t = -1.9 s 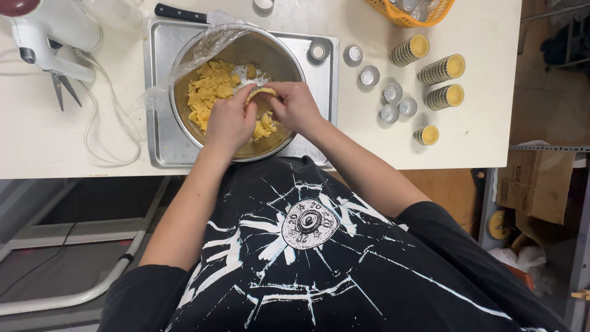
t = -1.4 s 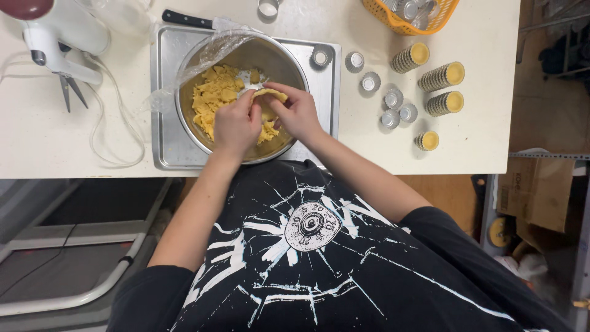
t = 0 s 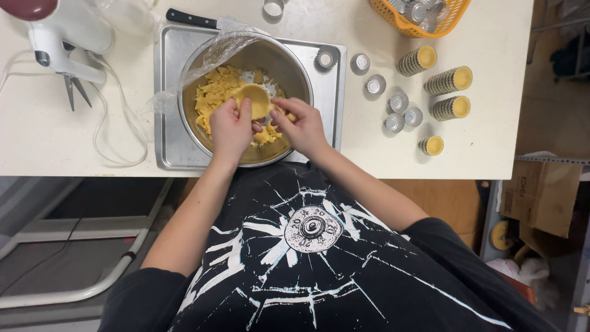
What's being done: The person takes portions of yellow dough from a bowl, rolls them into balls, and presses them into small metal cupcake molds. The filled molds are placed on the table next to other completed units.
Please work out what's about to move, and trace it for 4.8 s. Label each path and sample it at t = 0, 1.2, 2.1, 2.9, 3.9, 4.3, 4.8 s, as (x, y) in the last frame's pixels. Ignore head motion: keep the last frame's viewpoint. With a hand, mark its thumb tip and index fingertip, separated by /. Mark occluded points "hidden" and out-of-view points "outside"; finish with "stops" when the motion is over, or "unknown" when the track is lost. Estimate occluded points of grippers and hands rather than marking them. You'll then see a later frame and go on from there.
small metal mold lined with yellow dough: (253, 101) (290, 117) (253, 108) (243, 113) (230, 102) (204, 90) (181, 84)
left hand: (250, 101)/(254, 112) (286, 109)/(271, 116) (242, 107)/(236, 121) (228, 94)/(227, 106) (221, 99)/(222, 90) (197, 94)/(194, 82) (176, 88)/(180, 78)
right hand: (274, 114)/(271, 103) (294, 110)/(287, 105) (257, 105)/(252, 97) (243, 107)/(245, 102) (242, 90)/(242, 89) (221, 95)/(224, 90) (210, 98)/(214, 82)

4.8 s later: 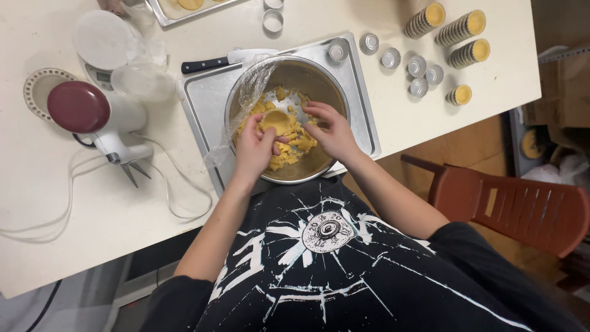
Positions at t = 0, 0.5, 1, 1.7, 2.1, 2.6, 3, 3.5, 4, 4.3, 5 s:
small metal mold lined with yellow dough: (275, 123) (264, 119) (277, 127) (274, 122) (276, 120) (280, 120) (277, 125) (279, 121) (277, 123) (280, 121) (290, 118)
left hand: (273, 128)/(271, 118) (264, 128)/(260, 114) (274, 123)/(272, 124) (273, 119)/(273, 109) (270, 118)/(271, 107) (273, 117)/(274, 106) (270, 126)/(267, 122) (270, 120)/(268, 109) (271, 124)/(271, 114) (275, 121)/(273, 111) (288, 122)/(282, 110)
right hand: (306, 126)/(305, 112) (294, 126)/(289, 123) (277, 124)/(281, 124) (276, 120)/(275, 124) (278, 116)/(275, 121) (282, 113)/(276, 109) (281, 121)/(278, 115) (281, 117)/(277, 119) (277, 123)/(272, 120) (284, 119)/(275, 114) (291, 115)/(287, 113)

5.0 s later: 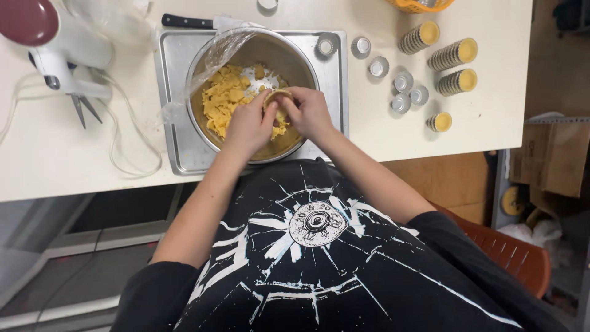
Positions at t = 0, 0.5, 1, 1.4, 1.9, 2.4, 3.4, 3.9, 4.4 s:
small metal mold lined with yellow dough: (278, 102) (284, 119) (275, 121) stops
left hand: (275, 105)/(271, 91) (274, 105)/(281, 98) (264, 117)/(256, 124) (257, 110)/(258, 110) (260, 106)/(261, 122) (265, 112)/(257, 120) (257, 105)/(255, 106) (258, 108)/(261, 115) (259, 102)/(258, 116)
right hand: (280, 99)/(276, 97) (284, 111)/(274, 107) (275, 120)/(272, 110) (274, 114)/(268, 108) (275, 110)/(268, 107) (272, 113)/(272, 105) (274, 110)/(267, 108) stops

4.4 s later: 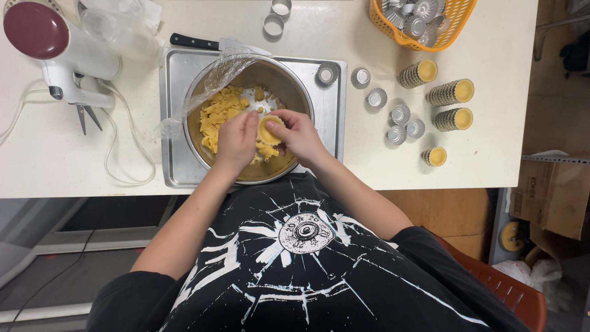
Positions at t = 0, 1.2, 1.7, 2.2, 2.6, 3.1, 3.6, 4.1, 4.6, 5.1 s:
small metal mold lined with yellow dough: (270, 130) (268, 132) (261, 125) (248, 128) (240, 126) (243, 127) stops
left hand: (256, 113)/(255, 126) (256, 107)/(282, 122) (247, 103)/(262, 93) (237, 104)/(250, 87) (224, 102)/(234, 88) (237, 101)/(246, 87) (243, 99)/(247, 79) (243, 92)/(252, 76) (234, 86)/(260, 91) (243, 103)/(255, 89)
right hand: (268, 123)/(262, 121) (267, 127)/(266, 118) (260, 115)/(258, 106) (249, 118)/(245, 111) (244, 112)/(241, 110) (244, 115)/(240, 108) (239, 115)/(237, 104) (244, 106)/(242, 101) (272, 114)/(268, 113) (253, 116)/(252, 109)

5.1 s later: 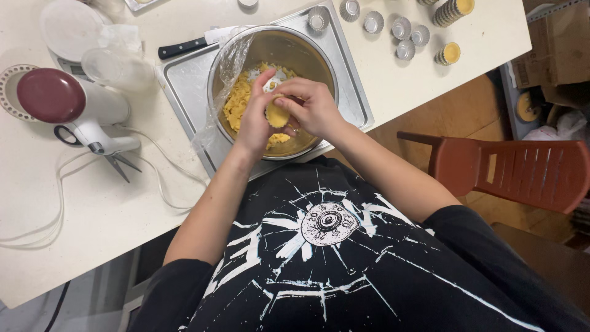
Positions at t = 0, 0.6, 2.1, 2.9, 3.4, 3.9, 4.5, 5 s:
small metal mold lined with yellow dough: (277, 113) (279, 112) (267, 114) (312, 109) (372, 94) (396, 93) stops
empty fluted metal mold: (405, 50) (405, 50) (405, 50) (405, 50) (405, 50) (405, 50) (355, 89) (369, 97)
left hand: (267, 92)/(273, 73) (269, 88)/(270, 62) (246, 90)/(272, 85) (288, 84)/(307, 80) (295, 89)/(304, 86) (264, 123)/(267, 116) (361, 90)/(365, 79) (360, 55)/(355, 55)
right hand: (280, 101)/(277, 94) (284, 101)/(279, 93) (295, 111)/(290, 91) (312, 139)/(310, 103) (364, 108)/(369, 79) (384, 86)/(390, 77) (353, 110)/(352, 103) (357, 116)/(354, 110)

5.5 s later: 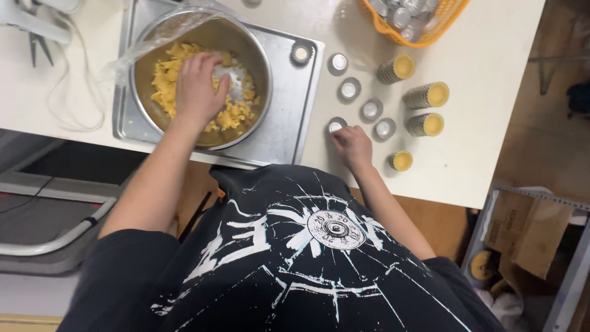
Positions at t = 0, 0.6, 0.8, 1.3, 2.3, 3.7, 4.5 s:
empty fluted metal mold: (336, 127) (309, 99) stops
portion of yellow dough: hidden hidden hidden (210, 91) (237, 82) (246, 75) (220, 42)
left hand: (229, 78)/(220, 61) (223, 96)/(214, 85) (220, 86)/(209, 82) (201, 52)/(236, 70) (236, 83)/(230, 99) (248, 52)/(257, 43) outside
right hand: (334, 138)/(335, 135) (331, 144)/(333, 142) (295, 142)/(297, 139) (180, 101)/(203, 52) (226, 78)/(231, 67) (243, 77)/(272, 32) (218, 50)/outside

